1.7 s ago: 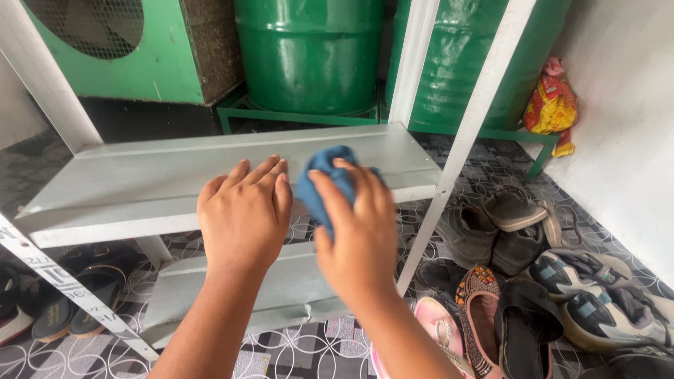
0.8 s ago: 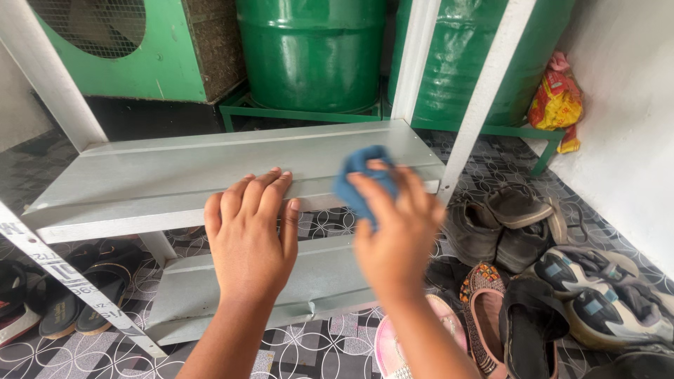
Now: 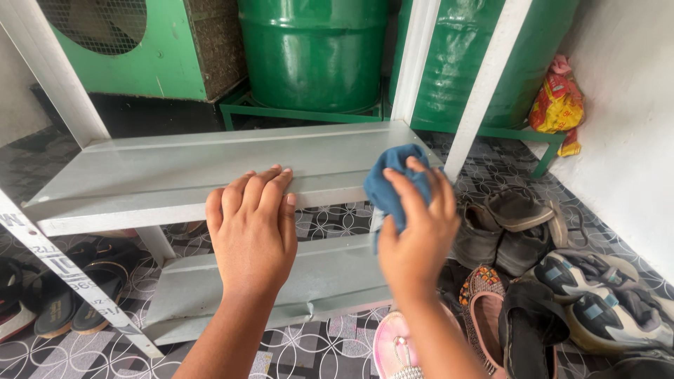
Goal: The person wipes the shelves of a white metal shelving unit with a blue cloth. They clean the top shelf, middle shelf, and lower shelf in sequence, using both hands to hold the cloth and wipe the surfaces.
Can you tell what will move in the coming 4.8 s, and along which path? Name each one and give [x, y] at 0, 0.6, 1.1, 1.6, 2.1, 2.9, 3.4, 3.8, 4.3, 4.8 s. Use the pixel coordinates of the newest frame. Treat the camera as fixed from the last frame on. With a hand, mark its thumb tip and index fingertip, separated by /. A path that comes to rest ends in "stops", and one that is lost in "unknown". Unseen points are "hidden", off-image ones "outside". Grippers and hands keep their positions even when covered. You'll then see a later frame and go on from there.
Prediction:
blue cloth: [395, 181] [391, 182] [446, 176] [418, 232] [392, 262] [407, 207] [386, 256] [387, 279] [384, 260] [390, 232]
left hand: [289, 193]/[286, 173] [286, 192]/[287, 172] [288, 195]/[285, 171] [416, 215]/[387, 165] [411, 211]/[379, 167] [390, 219]/[382, 166] [385, 229]/[381, 169] stops
right hand: [392, 216]/[387, 171] [389, 220]/[383, 175] [433, 209]/[445, 165] [406, 237]/[427, 219] [397, 264]/[415, 250] [394, 223]/[421, 207] [405, 246]/[415, 245] [409, 271]/[421, 262] [402, 260]/[415, 249] [395, 235]/[409, 232]

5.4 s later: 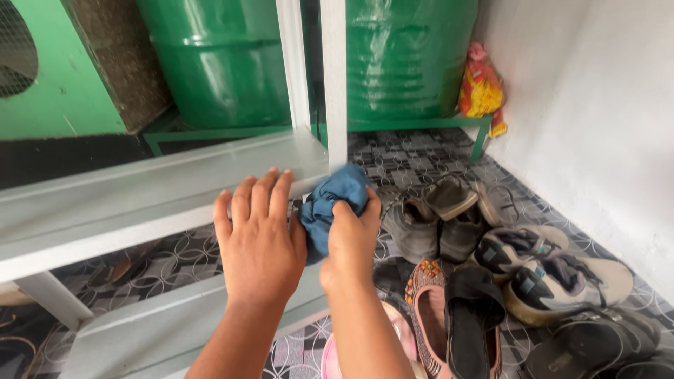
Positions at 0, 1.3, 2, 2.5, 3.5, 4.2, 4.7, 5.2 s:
blue cloth: [333, 202] [316, 14] [321, 54] [318, 115] [287, 38] outside outside outside
left hand: [293, 218]/[283, 173] [234, 24]/outside [230, 33]/outside [229, 36]/outside [214, 55]/outside outside outside outside
right hand: [336, 204]/[354, 182] [308, 37]/outside [317, 68]/outside [311, 131]/[326, 80] [277, 55]/outside outside outside outside

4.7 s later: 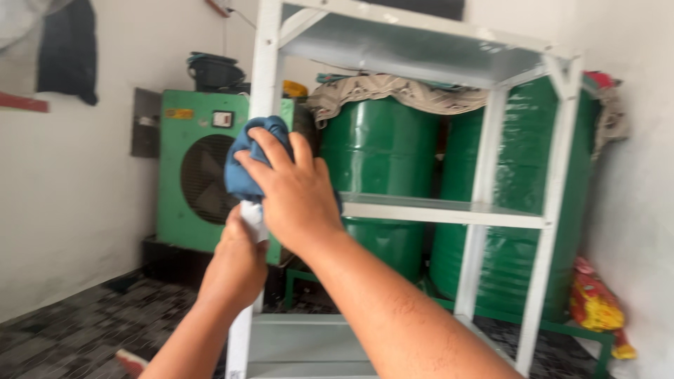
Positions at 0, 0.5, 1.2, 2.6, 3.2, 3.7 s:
blue cloth: [258, 160] [256, 185] [255, 237] [352, 314] [368, 309] [383, 313]
left hand: [262, 244]/[240, 208] [242, 229]/[265, 225] [177, 265]/[259, 257] [330, 316]/[314, 294] [321, 306]/[310, 311] [320, 321]/[316, 312]
right hand: [269, 194]/[241, 157] [268, 207]/[242, 192] [273, 264]/[238, 244] [351, 321]/[346, 291] [364, 316]/[357, 301] [371, 317]/[376, 295]

